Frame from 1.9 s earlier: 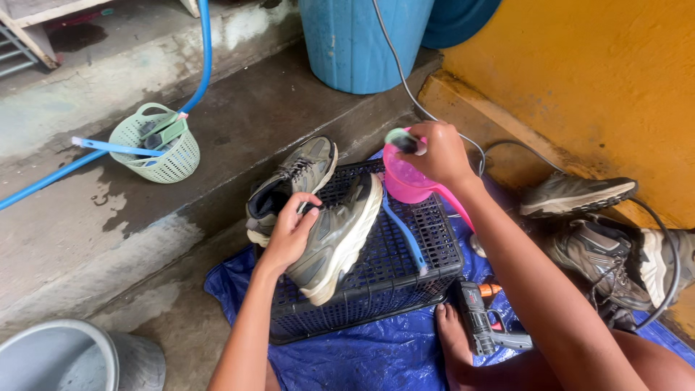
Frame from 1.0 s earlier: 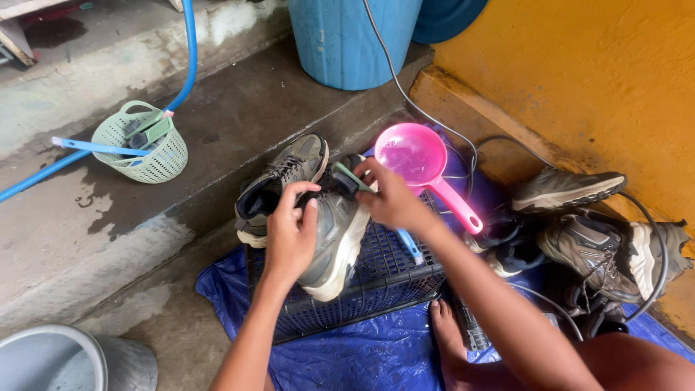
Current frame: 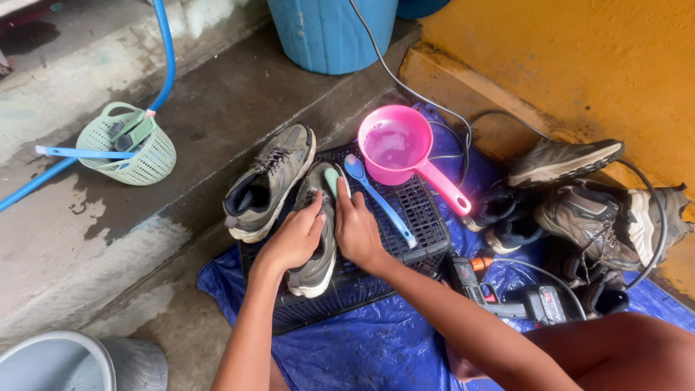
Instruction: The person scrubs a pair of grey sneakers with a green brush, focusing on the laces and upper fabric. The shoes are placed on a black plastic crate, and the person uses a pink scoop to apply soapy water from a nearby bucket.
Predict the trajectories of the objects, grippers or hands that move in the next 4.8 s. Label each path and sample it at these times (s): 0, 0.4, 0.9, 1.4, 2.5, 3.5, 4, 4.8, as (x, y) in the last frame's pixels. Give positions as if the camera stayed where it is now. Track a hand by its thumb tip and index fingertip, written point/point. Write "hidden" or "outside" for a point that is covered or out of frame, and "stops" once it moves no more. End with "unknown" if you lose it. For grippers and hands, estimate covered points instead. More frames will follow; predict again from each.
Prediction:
green scrub brush: (332, 182) (335, 199) (322, 202) (335, 202) (326, 211) (325, 202) (322, 217) (334, 208)
left hand: (323, 215)/(321, 193) (321, 222)/(326, 205) (306, 236)/(314, 220) (307, 222)/(305, 227) (305, 221)/(304, 223) (308, 216)/(301, 223) (299, 219)/(302, 223) (314, 217)/(304, 223)
right hand: (340, 205)/(341, 178) (342, 218)/(342, 195) (333, 222)/(328, 198) (349, 217)/(341, 196) (347, 224)/(327, 205) (332, 220)/(327, 200) (332, 240)/(329, 212) (339, 226)/(337, 205)

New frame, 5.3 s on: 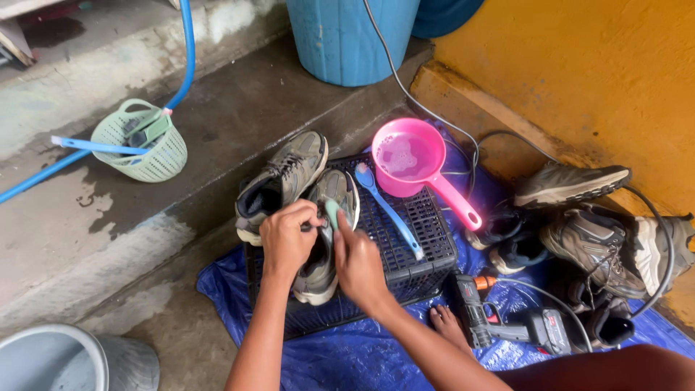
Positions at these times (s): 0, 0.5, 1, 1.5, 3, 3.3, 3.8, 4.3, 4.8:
green scrub brush: (333, 214) (334, 218) (345, 212) (340, 207) (341, 208) (337, 223) (344, 218) (343, 205) (347, 205)
right hand: (336, 234)/(336, 213) (341, 239)/(336, 217) (353, 226)/(345, 210) (346, 220)/(343, 206) (349, 225)/(348, 210) (346, 240)/(344, 223) (351, 238)/(351, 213) (351, 219)/(348, 204) (353, 218)/(351, 203)

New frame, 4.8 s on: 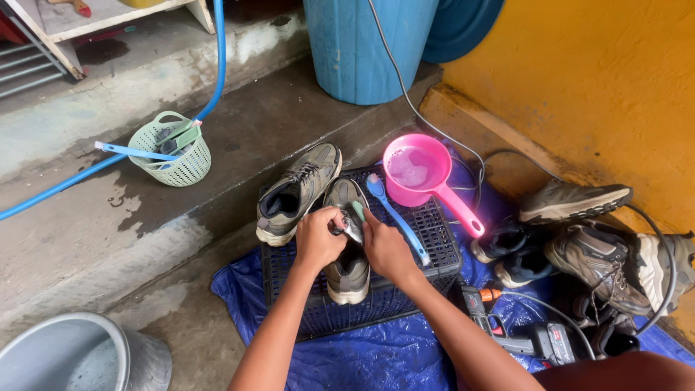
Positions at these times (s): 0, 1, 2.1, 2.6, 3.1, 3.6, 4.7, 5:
left hand: (343, 231)/(340, 231) (340, 238)/(334, 231) (273, 192)/(268, 194) (280, 198)/(269, 195) (209, 201)/(202, 222) (265, 211)/(257, 222) (344, 238)/(345, 238) (347, 247)/(340, 242)
right hand: (365, 225)/(363, 211) (364, 227)/(358, 221) (353, 224)/(349, 210) (360, 227)/(354, 214) (360, 226)/(357, 210) (364, 235)/(364, 227) (372, 235)/(362, 224) (365, 231)/(362, 218)

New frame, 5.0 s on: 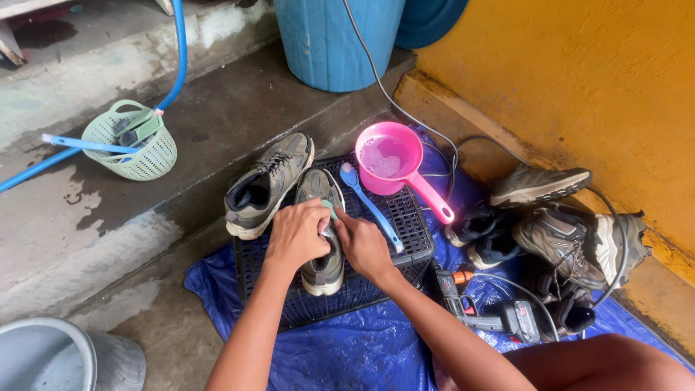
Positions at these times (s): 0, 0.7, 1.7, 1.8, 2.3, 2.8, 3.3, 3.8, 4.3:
green scrub brush: (329, 211) (332, 215) (336, 207) (335, 209) (337, 216) (337, 221) (336, 214) (360, 198) (353, 199)
grey sneaker: (323, 232) (322, 229) (321, 230) (322, 230) (322, 231) (322, 230) (322, 229) (333, 222) (326, 218)
left hand: (321, 238)/(313, 232) (332, 236)/(325, 238) (334, 231)/(326, 226) (336, 232)/(327, 226) (331, 233)/(328, 227) (326, 231)/(327, 227) (330, 229)/(329, 236) (356, 218)/(345, 231) (271, 221)/(257, 219)
right hand: (338, 221)/(336, 208) (342, 229)/(338, 214) (345, 219)/(338, 204) (343, 224)/(340, 208) (346, 229)/(342, 214) (347, 231)/(341, 218) (343, 227)/(338, 211) (364, 208)/(362, 186) (342, 233)/(351, 184)

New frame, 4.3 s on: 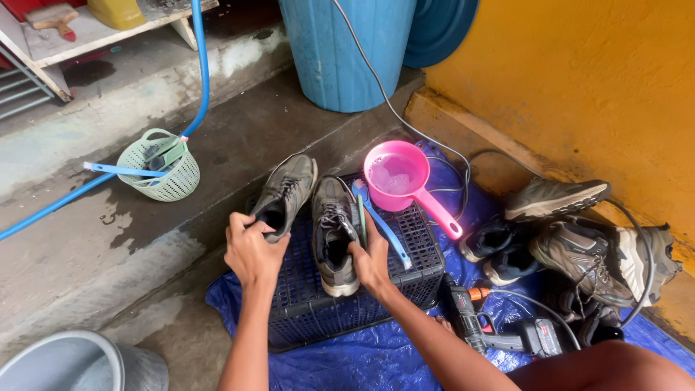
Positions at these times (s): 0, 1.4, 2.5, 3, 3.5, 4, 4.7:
green scrub brush: (362, 217) (340, 220) (344, 209) (339, 205) (345, 217) (340, 215) (332, 205)
grey sneaker: (281, 201) (274, 219) stops
left hand: (284, 239)/(271, 238) (329, 224)/(328, 231) (335, 224)/(336, 226) (339, 220)/(337, 227) (335, 220)/(336, 224) (326, 225)/(332, 230) (323, 230)/(328, 236)
right hand: (351, 250)/(359, 203) (349, 236)/(341, 221) (354, 219)/(346, 204) (346, 214)/(340, 200) (347, 229)/(344, 217) (348, 229)/(343, 212) (342, 218)/(335, 202)

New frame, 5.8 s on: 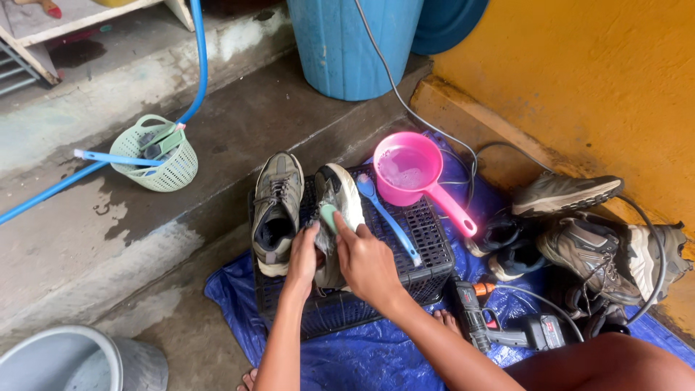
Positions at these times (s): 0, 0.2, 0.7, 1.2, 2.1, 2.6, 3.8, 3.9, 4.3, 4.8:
green scrub brush: (329, 217) (330, 180) (342, 179) (343, 204) (348, 217) (357, 191) (351, 195) (348, 183) (383, 167) (370, 179)
left hand: (319, 221)/(315, 221) (323, 219)/(319, 218) (321, 208)/(315, 206) (328, 206)/(320, 203) (334, 205)/(324, 202) (322, 205)/(313, 203) (331, 204)/(320, 203) (328, 205)/(319, 204) (313, 210)/(305, 209) (328, 204)/(333, 231)
right hand: (340, 239)/(332, 216) (341, 197)/(334, 175) (350, 195)/(346, 172) (349, 225)/(349, 204) (351, 242)/(353, 218) (363, 209)/(364, 189) (355, 214)/(355, 193) (353, 202)/(354, 182) (380, 176)/(384, 169) (371, 196)/(371, 181)

